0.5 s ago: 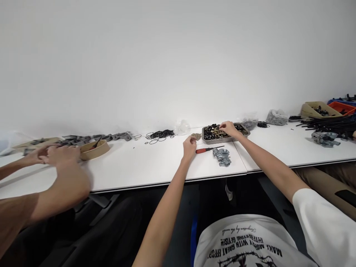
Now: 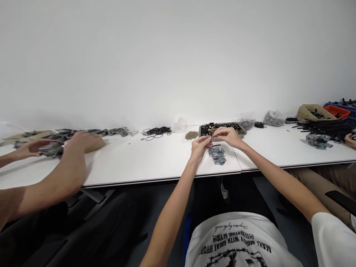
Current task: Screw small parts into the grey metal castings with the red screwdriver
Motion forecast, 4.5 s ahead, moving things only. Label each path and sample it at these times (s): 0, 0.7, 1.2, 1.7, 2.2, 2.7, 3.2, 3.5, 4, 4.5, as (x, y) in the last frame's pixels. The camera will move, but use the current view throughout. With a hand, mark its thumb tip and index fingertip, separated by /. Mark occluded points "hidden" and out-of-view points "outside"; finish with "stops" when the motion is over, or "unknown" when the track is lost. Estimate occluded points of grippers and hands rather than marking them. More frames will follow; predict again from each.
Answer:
small brass stem: (211, 138) (194, 153) (192, 151) (198, 130) (210, 137) (211, 139) (202, 144) (201, 152) (202, 157) (208, 160)
small black cap: hidden hidden (211, 130) (210, 137) (213, 143) (212, 142) (205, 143) (204, 151) (204, 156) (210, 160)
left hand: (213, 136)/(211, 137) (192, 148)/(188, 149) (190, 145)/(186, 146) (202, 125)/(198, 128) (212, 129)/(207, 131) (215, 134)/(211, 136) (209, 145)/(202, 144) (207, 151)/(201, 152) (210, 155)/(204, 157) (210, 159)/(208, 160)
right hand: (213, 137)/(212, 137) (213, 132)/(211, 130) (211, 131)/(208, 129) (213, 138)/(208, 138) (213, 143)/(211, 142) (212, 142)/(211, 141) (211, 136)/(210, 135) (211, 139)/(210, 144) (215, 137)/(213, 146) (217, 142)/(212, 147)

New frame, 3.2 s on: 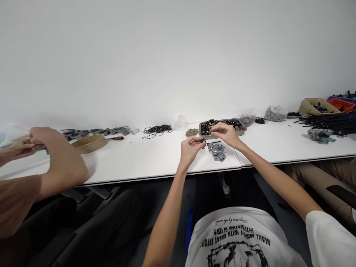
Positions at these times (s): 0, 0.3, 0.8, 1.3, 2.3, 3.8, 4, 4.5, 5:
red-handled screwdriver: (206, 144) (206, 144) (206, 144) (206, 144) (182, 137) (178, 137) (178, 138) (182, 137) (192, 138)
small brass stem: (201, 141) (201, 149) (202, 154) (208, 157) hidden hidden hidden hidden hidden
small black cap: (204, 140) (203, 148) (204, 153) (209, 157) hidden hidden hidden hidden hidden
left hand: (208, 142)/(201, 141) (206, 148)/(200, 149) (209, 152)/(203, 154) (209, 156)/(208, 157) (175, 130)/(175, 133) (167, 130)/(168, 135) (170, 130)/(170, 135) (172, 129)/(172, 134) (185, 128)/(184, 134)
right hand: (210, 133)/(209, 132) (211, 136)/(210, 141) (215, 134)/(213, 144) (216, 139)/(211, 145) (213, 139)/(211, 146) (212, 141)/(211, 140) (212, 141)/(211, 140) (211, 142)/(210, 141) (208, 146)/(209, 142)

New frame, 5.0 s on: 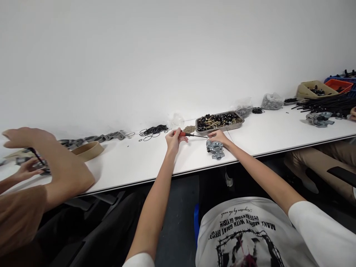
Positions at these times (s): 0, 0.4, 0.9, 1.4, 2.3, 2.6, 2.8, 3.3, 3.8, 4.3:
red-handled screwdriver: (189, 135) (189, 135) (190, 135) (190, 135) (196, 128) (198, 126) (199, 126) (204, 122) stops
left hand: (181, 125)/(181, 132) (181, 125)/(181, 132) (181, 125)/(181, 132) (184, 125)/(183, 131) (193, 117)/(191, 120) (196, 116)/(194, 119) (199, 115)/(197, 119) (204, 119)/(202, 114) (203, 109)/(199, 114) (206, 111)/(201, 114)
right hand: (206, 142)/(207, 137) (206, 141)/(207, 140) (207, 140)/(208, 140) (208, 139)/(209, 139) (210, 138)/(210, 139) (212, 137)/(214, 139) (214, 137)/(214, 138) (212, 131)/(214, 132) (216, 134)/(217, 135) (217, 134)/(218, 135)

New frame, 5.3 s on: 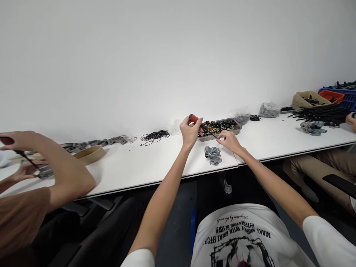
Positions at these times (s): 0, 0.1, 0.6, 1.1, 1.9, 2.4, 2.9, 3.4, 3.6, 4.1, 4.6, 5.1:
red-handled screwdriver: (202, 126) (203, 126) (203, 127) (181, 126) (194, 138) (198, 139) (202, 141) (208, 140) (210, 138) (211, 133) stops
left hand: (204, 116)/(198, 121) (204, 117)/(197, 122) (205, 118)/(198, 122) (179, 113)/(175, 122) (194, 127)/(189, 132) (201, 129)/(194, 133) (206, 134)/(200, 135) (214, 137)/(212, 130) (211, 130)/(212, 126) (216, 122)/(215, 117) (210, 119)/(206, 108) (214, 123)/(210, 111)
right hand: (216, 139)/(217, 141) (216, 139)/(217, 141) (212, 140)/(216, 141) (215, 160)/(203, 145) (210, 164)/(206, 156) (210, 164)/(206, 156) (210, 164)/(206, 156) (209, 163)/(206, 155) (209, 162)/(206, 154) (214, 152)/(208, 142) (204, 120)/(201, 119) (202, 120)/(203, 120)

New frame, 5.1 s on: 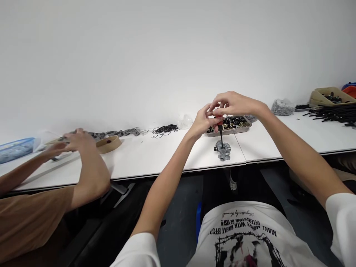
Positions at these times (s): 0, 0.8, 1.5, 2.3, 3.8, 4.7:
red-handled screwdriver: (220, 128) (222, 124) (221, 126) (223, 125) (224, 125) (227, 126)
left hand: (224, 118)/(221, 106) (226, 122)/(223, 107) (227, 124)/(226, 109) (227, 123)/(225, 106) (224, 122)/(225, 109) (225, 125)/(226, 114)

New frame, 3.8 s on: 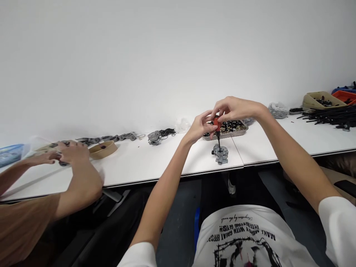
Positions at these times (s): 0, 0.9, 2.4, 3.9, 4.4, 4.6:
grey metal casting: (220, 154) (220, 154) (298, 127) stops
grey metal casting: (155, 138) (155, 138) (155, 138) (173, 135) (224, 149) (223, 150)
red-handled screwdriver: (217, 133) (220, 135) (204, 145) (197, 148) stops
left hand: (221, 127)/(221, 114) (222, 130)/(222, 119) (202, 147)/(203, 146) (177, 136)/(171, 131) (222, 151)/(218, 143) (219, 152)/(217, 144)
right hand: (213, 123)/(213, 121) (216, 121)/(214, 120) (301, 131)/(298, 125) (267, 143)/(262, 142) (268, 143)/(263, 143) (266, 142)/(260, 140)

